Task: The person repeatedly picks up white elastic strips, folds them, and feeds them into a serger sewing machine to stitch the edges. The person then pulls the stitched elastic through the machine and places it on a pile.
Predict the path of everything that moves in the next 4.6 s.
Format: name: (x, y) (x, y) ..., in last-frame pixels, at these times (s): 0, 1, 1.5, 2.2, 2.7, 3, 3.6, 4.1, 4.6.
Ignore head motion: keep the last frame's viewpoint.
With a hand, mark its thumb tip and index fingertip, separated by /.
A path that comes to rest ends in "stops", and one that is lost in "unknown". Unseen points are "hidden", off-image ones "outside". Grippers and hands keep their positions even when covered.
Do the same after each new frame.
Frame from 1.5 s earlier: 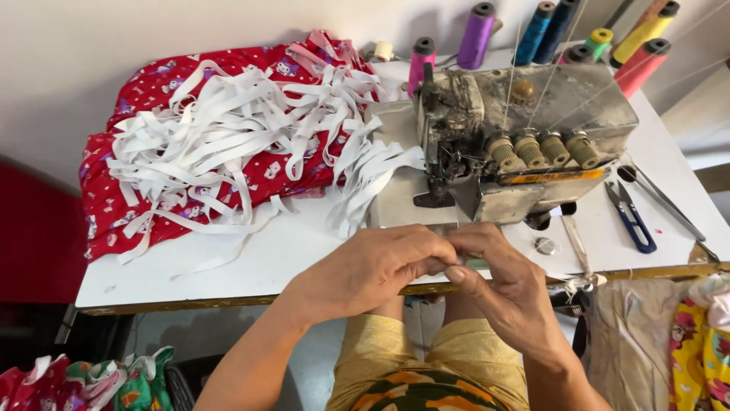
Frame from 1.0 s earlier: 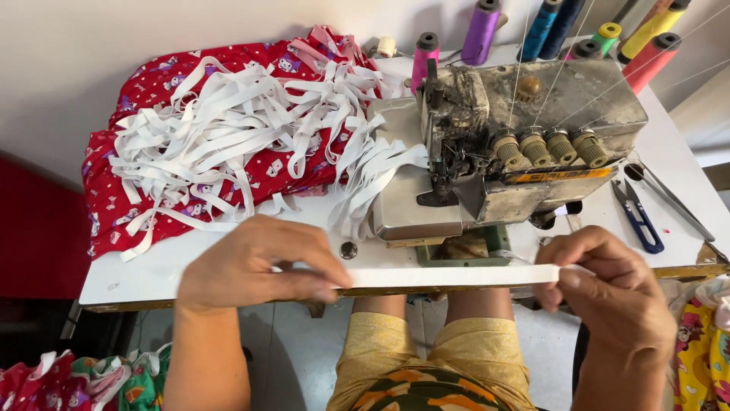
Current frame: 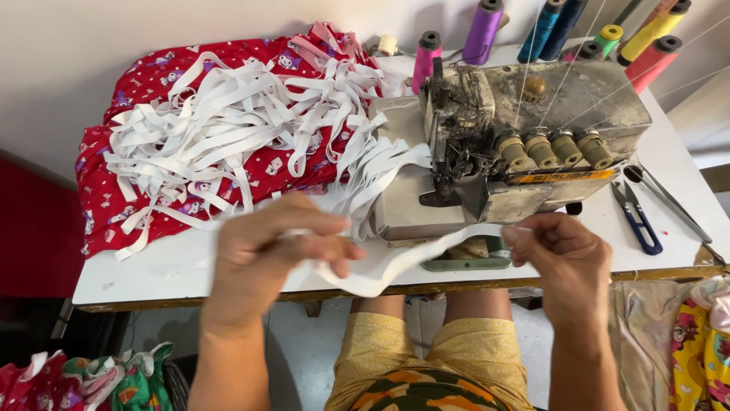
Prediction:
white elastic strip: (394, 267) (430, 242) (436, 239) (446, 210) (448, 204) (446, 206) (416, 153) (402, 177) (402, 177)
left hand: (322, 243)/(346, 232) (457, 244)/(459, 236) (455, 244)/(467, 223) (437, 209)/(441, 202) (436, 196)/(439, 192) (435, 197)/(440, 187) (430, 186)/(428, 188) (275, 207)/(272, 185) (390, 246)/(395, 225)
right hand: (507, 233)/(515, 230) (470, 254)/(459, 237) (479, 232)/(466, 223) (455, 206)/(456, 200) (464, 202)/(462, 197) (480, 217)/(483, 214) (500, 230)/(503, 227) (519, 238)/(525, 234) (434, 279)/(447, 228)

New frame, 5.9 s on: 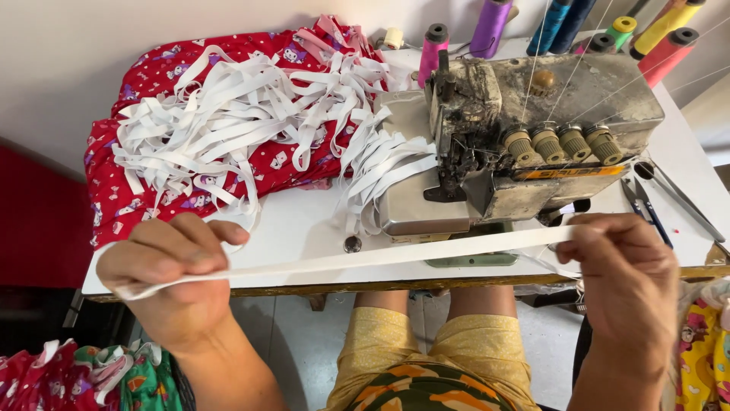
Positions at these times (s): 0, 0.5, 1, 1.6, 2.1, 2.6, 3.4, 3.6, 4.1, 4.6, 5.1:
white elastic strip: (354, 259) (453, 251) (459, 248) (456, 206) (452, 198) (450, 198) (427, 160) (422, 162) (398, 214) stops
white elastic strip: hidden hidden hidden hidden hidden hidden hidden hidden hidden (297, 156) (442, 254)
left hand: (198, 289)/(178, 269) (433, 252)/(447, 231) (447, 243)/(459, 224) (445, 206)/(453, 194) (440, 188)/(444, 186) (440, 188)/(444, 178) (431, 189)/(430, 179) (397, 175)/(399, 155) (248, 142)/(236, 132) (290, 159)/(293, 171) (377, 262)/(380, 243)
right hand: (582, 238)/(586, 234) (477, 247)/(471, 236) (473, 250)/(466, 238) (463, 203)/(464, 197) (464, 191)/(462, 191) (489, 202)/(493, 202) (504, 225)/(510, 223) (515, 227)/(525, 225) (506, 242)/(515, 240) (464, 271)/(478, 223) (527, 269)/(512, 242)

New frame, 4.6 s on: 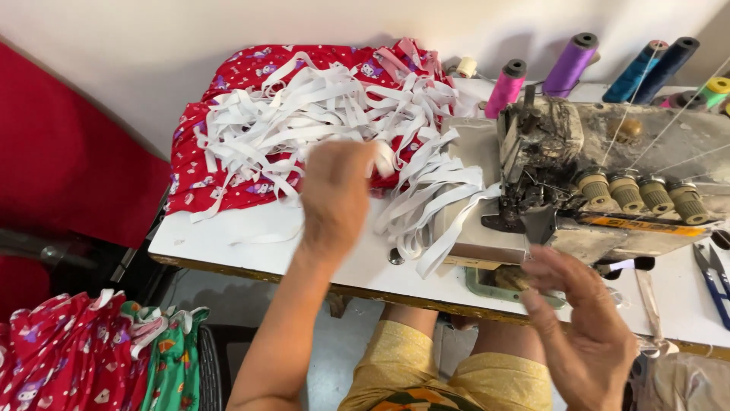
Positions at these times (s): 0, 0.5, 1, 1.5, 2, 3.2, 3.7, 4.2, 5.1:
white elastic strip: (382, 158) (501, 276) (410, 280) (435, 277) (535, 276) (517, 228) (514, 221) (517, 221) (470, 188)
left hand: (376, 159)/(375, 170) (443, 267)/(449, 250) (324, 262)/(326, 243) (357, 221)/(376, 205) (531, 276)/(544, 259) (514, 218)/(520, 217) (510, 209)/(517, 206) (509, 215)/(515, 208) (384, 149)/(391, 128)
right hand: (525, 294)/(547, 250) (589, 307)/(576, 277) (601, 316)/(583, 305) (580, 288)/(568, 272) (548, 282)/(541, 264) (525, 228)/(532, 226) (536, 223)/(535, 222) (568, 252)/(573, 249) (595, 292)/(609, 286)

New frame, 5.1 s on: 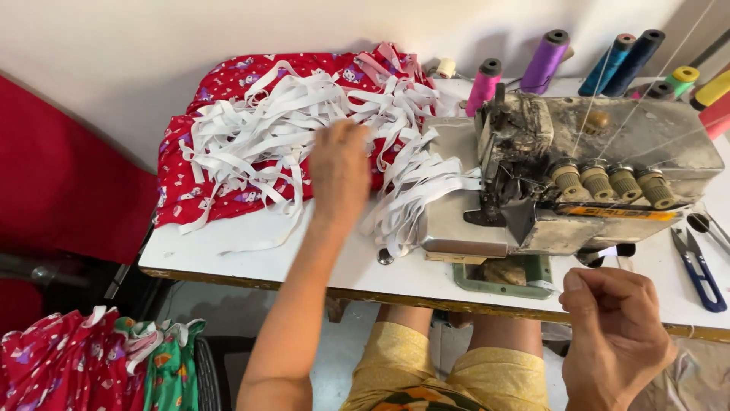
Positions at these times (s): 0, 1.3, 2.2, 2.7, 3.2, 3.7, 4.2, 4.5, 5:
white elastic strip: hidden (463, 274) (503, 261) (501, 260) (500, 233) (492, 225) (435, 271) (434, 271) (437, 256)
left hand: (362, 153)/(367, 132) (354, 262)/(357, 248) (490, 257)/(508, 246) (492, 258)/(503, 243) (496, 237)/(507, 224) (489, 214)/(492, 214) (486, 209)/(492, 204) (486, 213)/(490, 206) (455, 197)/(461, 186)
right hand: (567, 281)/(579, 274) (647, 300)/(641, 278) (519, 261)/(516, 245) (511, 269)/(508, 247) (515, 232)/(513, 224) (510, 219)/(507, 217) (529, 235)/(530, 232) (545, 245)/(547, 243) (555, 260)/(560, 254)

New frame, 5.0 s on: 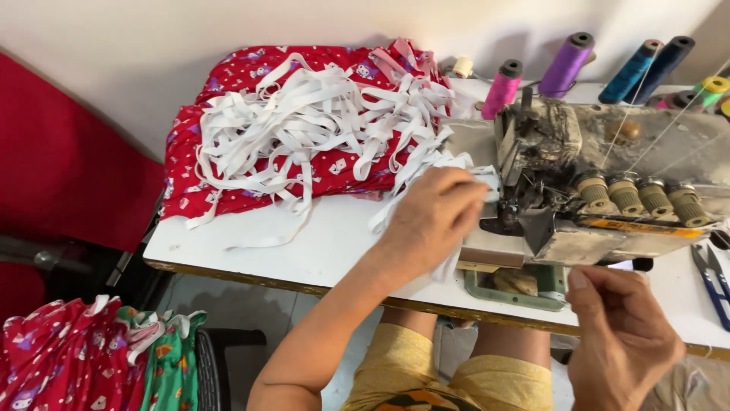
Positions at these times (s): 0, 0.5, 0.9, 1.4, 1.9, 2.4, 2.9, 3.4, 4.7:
white elastic strip: (448, 260) (460, 237) (460, 237) (460, 237) (460, 237) (460, 237) (460, 237) (460, 237) hidden
white elastic strip: hidden hidden hidden (512, 292) (508, 322) (467, 304) (550, 282) (551, 275) (519, 215)
left hand: (473, 202)/(479, 190) (320, 104)/(315, 97) (416, 183)/(423, 187) (445, 314)/(465, 283) (412, 366)/(451, 362) (369, 335)/(378, 330) (540, 289)/(558, 280) (543, 282)/(551, 268) (506, 214)/(517, 205)
right hand: (575, 272)/(581, 266) (582, 301)/(586, 297) (511, 326)/(574, 265) (673, 298)/(660, 280) (666, 272)/(658, 265) (632, 269)/(642, 271) (559, 289)/(556, 272) (547, 295)/(546, 277) (533, 222)/(529, 218)

